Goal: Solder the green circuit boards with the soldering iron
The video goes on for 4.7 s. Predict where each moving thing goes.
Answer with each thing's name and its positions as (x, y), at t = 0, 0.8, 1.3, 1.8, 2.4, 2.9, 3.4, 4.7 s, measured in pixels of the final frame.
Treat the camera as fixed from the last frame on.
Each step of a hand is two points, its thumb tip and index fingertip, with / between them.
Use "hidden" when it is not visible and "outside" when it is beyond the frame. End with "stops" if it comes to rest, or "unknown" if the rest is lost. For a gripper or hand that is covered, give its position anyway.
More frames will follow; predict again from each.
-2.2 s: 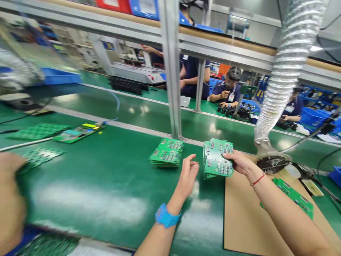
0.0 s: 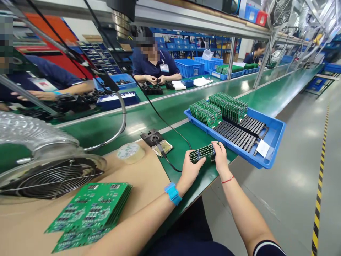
stack of green circuit boards: (203, 154) (235, 118) (236, 130) stops
left hand: (205, 158)/(197, 154) (236, 118)/(229, 116) (233, 120)/(231, 129) (236, 123)/(233, 124) (223, 121)/(220, 120) (227, 115)/(227, 112) (233, 121)/(229, 126) (225, 120)/(221, 119)
right hand: (214, 144)/(212, 143) (246, 103)/(244, 108) (240, 118)/(240, 116) (241, 119)/(242, 119) (241, 119)/(241, 119) (240, 118)/(241, 118) (241, 120)/(239, 116) (242, 117)/(242, 121)

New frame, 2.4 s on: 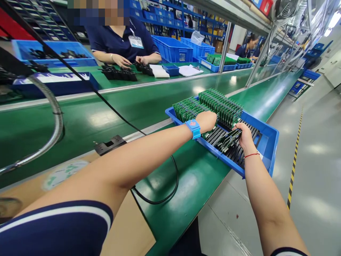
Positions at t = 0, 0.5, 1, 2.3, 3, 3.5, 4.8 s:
left hand: (216, 126)/(212, 125) (222, 122)/(222, 117) (229, 129)/(224, 134) (219, 126)/(214, 123) (237, 129)/(230, 133) (229, 132)/(225, 130) (219, 123)/(218, 123)

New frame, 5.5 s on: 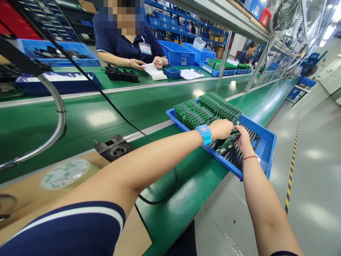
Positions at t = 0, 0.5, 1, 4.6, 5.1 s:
left hand: (228, 131)/(226, 133) (220, 129)/(217, 128) (230, 126)/(226, 126) unknown

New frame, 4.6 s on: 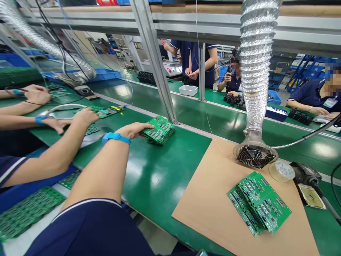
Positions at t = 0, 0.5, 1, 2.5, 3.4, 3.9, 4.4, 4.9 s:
stack of green circuit boards: (157, 130) (217, 146) outside outside outside outside outside outside
left hand: (157, 124)/(153, 129) (210, 143)/(209, 141) outside outside outside outside outside outside

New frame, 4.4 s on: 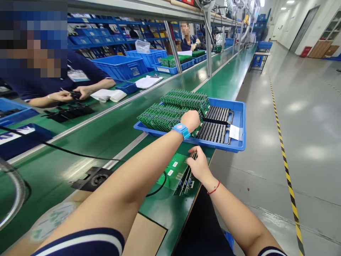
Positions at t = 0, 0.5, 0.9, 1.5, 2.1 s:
stack of green circuit boards: (186, 178) (192, 177) (209, 181) (215, 203) (218, 211)
green circuit board: (172, 171) (172, 171) (179, 163) (198, 124) (199, 124)
left hand: (197, 118)/(195, 119) (181, 152)/(177, 155) (183, 174)/(181, 167) (192, 118)/(194, 120) (197, 120)/(196, 119)
right hand: (189, 160)/(190, 154) (192, 160)/(193, 154) (212, 161)/(213, 154) (213, 183)/(211, 173) (213, 190)/(210, 179)

